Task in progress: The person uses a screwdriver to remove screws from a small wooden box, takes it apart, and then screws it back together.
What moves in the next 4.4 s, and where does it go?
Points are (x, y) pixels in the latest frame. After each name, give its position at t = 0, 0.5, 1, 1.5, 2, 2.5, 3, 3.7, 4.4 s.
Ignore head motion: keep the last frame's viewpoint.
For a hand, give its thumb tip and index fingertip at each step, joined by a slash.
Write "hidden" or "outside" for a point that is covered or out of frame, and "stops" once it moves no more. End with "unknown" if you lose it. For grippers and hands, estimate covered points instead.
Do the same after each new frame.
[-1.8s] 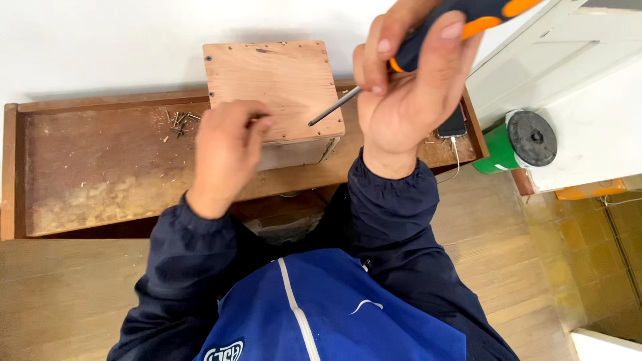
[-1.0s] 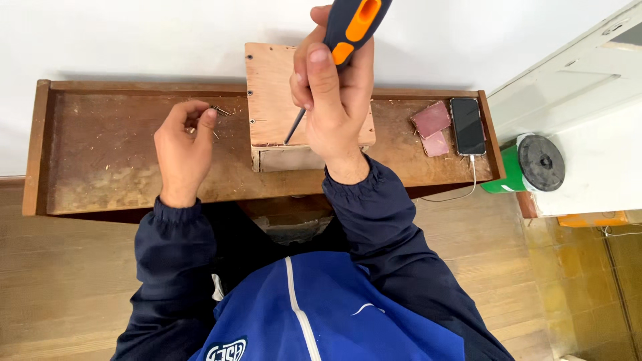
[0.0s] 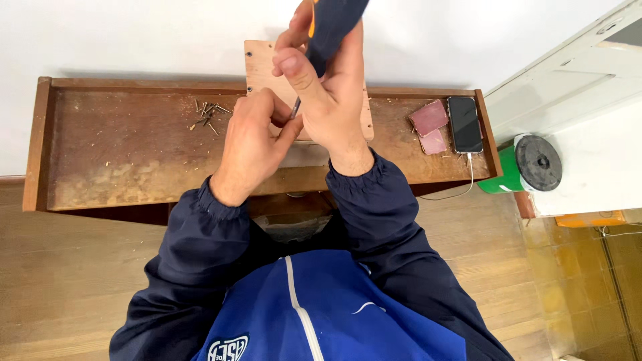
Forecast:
navy and orange screwdriver: (322, 46) (283, 39) (282, 45) (311, 47) (416, 70) (377, 149) (399, 144) (479, 86) (445, 68)
small plywood box: (306, 110) (306, 110) (306, 110) (306, 110) (306, 110) (309, 110) (300, 128) (313, 113) (313, 113)
square plywood lid panel: (304, 90) (304, 90) (304, 90) (304, 90) (304, 90) (309, 92) (302, 118) (315, 101) (315, 101)
small metal screw: hidden hidden hidden (286, 135) (204, 113) hidden hidden hidden hidden
small metal screw: hidden hidden hidden hidden (249, 55) (249, 55) (249, 55) (249, 55) (357, 144)
left hand: (295, 120)/(280, 123) (297, 120)/(273, 123) (308, 125)/(295, 107) (291, 138)/(283, 136) (205, 99)/(204, 101) (247, 49)/(242, 34) (261, 162)/(227, 113) (339, 154)/(335, 130) (367, 146)/(366, 144)
right hand: (285, 52)/(308, 17) (275, 67)/(290, 7) (274, 80)/(278, 31) (304, 69)/(298, 38) (398, 87)/(405, 45) (376, 148)/(373, 128) (400, 140)/(390, 130) (465, 94)/(462, 69) (439, 77)/(422, 58)

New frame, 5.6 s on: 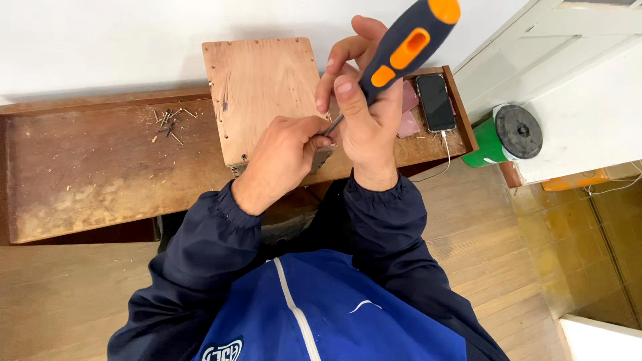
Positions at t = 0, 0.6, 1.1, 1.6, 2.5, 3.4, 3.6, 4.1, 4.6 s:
navy and orange screwdriver: (386, 72) (387, 77) (373, 72) (329, 66) (316, 70) (331, 64) (343, 63) (316, 72) (320, 70)
small metal screw: (324, 136) (327, 135) (321, 144) (175, 113) hidden hidden hidden hidden hidden
small metal screw: hidden hidden hidden (275, 155) (284, 142) stops
left hand: (326, 136)/(325, 141) (338, 142)/(321, 123) (316, 144)/(314, 142) (159, 114)/(163, 105) (293, 138)/(294, 141) (303, 145)/(291, 141) (297, 141)/(302, 131) (306, 142)/(286, 135) (296, 142)/(298, 137)
right hand: (346, 79)/(354, 27) (340, 87)/(337, 42) (380, 91)/(356, 47) (338, 84)/(315, 41) (331, 86)/(302, 40) (302, 90)/(310, 32) (317, 84)/(311, 33) (302, 93)/(313, 53) (310, 94)/(316, 60)

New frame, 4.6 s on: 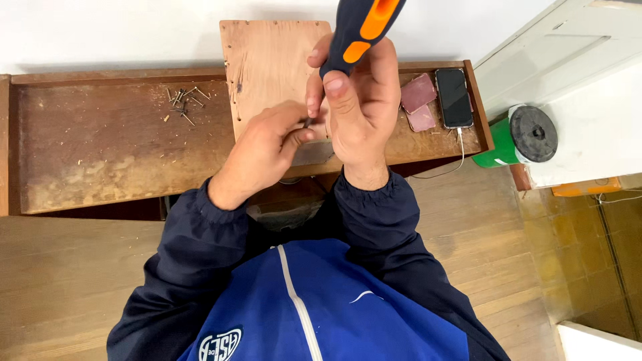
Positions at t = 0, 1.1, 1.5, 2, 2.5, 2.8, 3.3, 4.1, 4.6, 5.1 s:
navy and orange screwdriver: (348, 50) (343, 51) (344, 45) (278, 36) (260, 35) (232, 42) (228, 41) (324, 48) (390, 58) (380, 61)
small metal screw: (306, 125) (300, 130) (295, 135) (164, 104) hidden hidden hidden hidden hidden hidden
small metal screw: (254, 141) (254, 141) (254, 141) (254, 141) (254, 141) (255, 127) (250, 123) (261, 139) (173, 103) hidden
left hand: (313, 128)/(315, 123) (309, 131)/(309, 136) (300, 138)/(294, 136) (164, 108)/(172, 112) (190, 105)/(188, 88) (249, 127)/(253, 124) (243, 127)/(255, 120) (259, 138)/(246, 140) (167, 108)/(164, 95) (247, 125)/(229, 116)
right hand: (336, 76)/(345, 40) (344, 77)/(332, 31) (347, 65)/(325, 29) (293, 50)/(255, 34) (259, 53)/(244, 38) (239, 64)/(209, 46) (229, 67)/(236, 29) (317, 65)/(308, 14) (388, 69)/(379, 32) (376, 73)/(367, 44)

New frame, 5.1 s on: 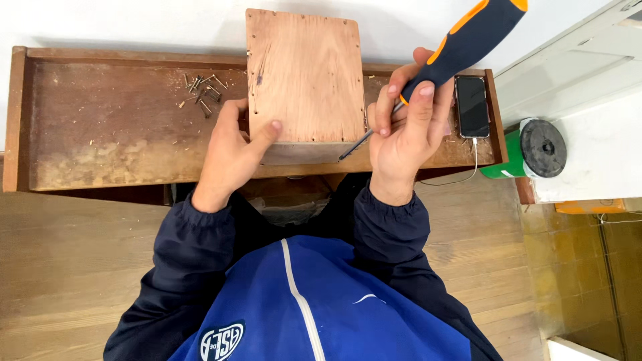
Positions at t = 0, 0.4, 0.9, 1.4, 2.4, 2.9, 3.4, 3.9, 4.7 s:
navy and orange screwdriver: (433, 72) (424, 75) (398, 65) (413, 75) (380, 143) (376, 147) (478, 91) (473, 87) (374, 169)
small plywood box: (304, 90) (304, 90) (304, 90) (304, 90) (306, 97) (304, 98) (305, 100) (305, 99) (299, 113)
square plywood lid panel: (305, 77) (233, 95) (87, 166) (83, 143) (87, 116) stops
left hand: (277, 122)/(256, 110) (162, 128)/(170, 116) (16, 212)/(33, 208) (129, 191)/(118, 183) (275, 168)/(253, 137) (274, 164)/(253, 136) (271, 168)/(254, 141) (272, 167)/(254, 140) (263, 182)/(245, 159)
right hand: (429, 85)/(420, 52) (423, 87)/(405, 56) (398, 81)/(379, 51) (414, 87)/(395, 59) (367, 150)/(372, 132) (366, 152)/(365, 141) (452, 100)/(482, 102) (455, 95)/(481, 98) (361, 170)/(355, 172)

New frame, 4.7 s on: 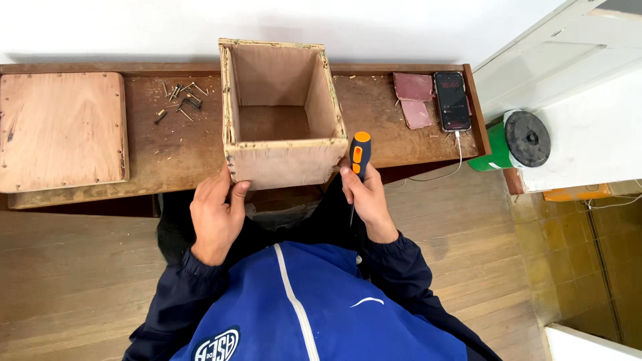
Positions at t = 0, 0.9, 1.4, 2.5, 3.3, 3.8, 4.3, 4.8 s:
navy and orange screwdriver: (358, 165) (359, 122) (385, 64) outside outside outside outside outside
small plywood box: (281, 114) (279, 89) (274, 66) stops
small metal screw: hidden hidden (342, 95) (349, 78) (349, 76) (346, 74) (338, 97) hidden
left hand: (248, 184)/(228, 163) (230, 143)/(214, 118) (229, 105)/(208, 71) (349, 81)/(343, 88) (347, 79)/(348, 91) (356, 87)/(340, 79) (352, 95)/(332, 93) (340, 94)/(337, 96)
right hand: (345, 168)/(340, 170) (343, 125)/(345, 130) (382, 78)/(374, 65) outside outside outside outside outside

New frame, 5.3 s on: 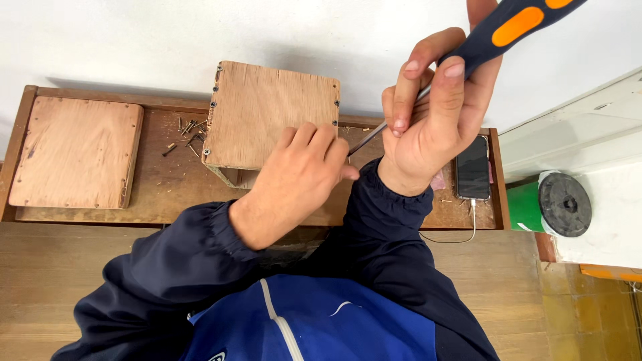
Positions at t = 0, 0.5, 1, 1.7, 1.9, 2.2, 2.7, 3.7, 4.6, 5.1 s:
navy and orange screwdriver: (481, 45) (485, 46) (496, 44) (476, 47) (448, 43) (436, 40) (442, 49) (413, 41) (409, 37) (400, 23)
small metal screw: hidden hidden hidden (258, 107) (221, 116) (186, 124) hidden hidden hidden hidden
small metal screw: (335, 122) (335, 122) (335, 122) (335, 122) (335, 122) (335, 122) (335, 122) (348, 124) (348, 122) (336, 136)
left hand: (362, 171)/(330, 158) (344, 161)/(330, 165) (348, 171)/(327, 174) (251, 93)/(236, 92) (163, 89)/(165, 90) (178, 123)/(182, 121) (185, 88)/(188, 87) (352, 125)/(345, 119) (357, 129)/(342, 116) (347, 151)/(341, 129)
right hand: (456, 62)/(477, 3) (462, 61)/(481, 9) (476, 57)/(498, 4) (456, 58)/(473, 8) (427, 52)/(449, 6) (414, 47)/(437, 8) (405, 56)/(433, 29) (423, 55)/(449, 8) (383, 58)/(398, 11) (395, 53)/(395, 1)

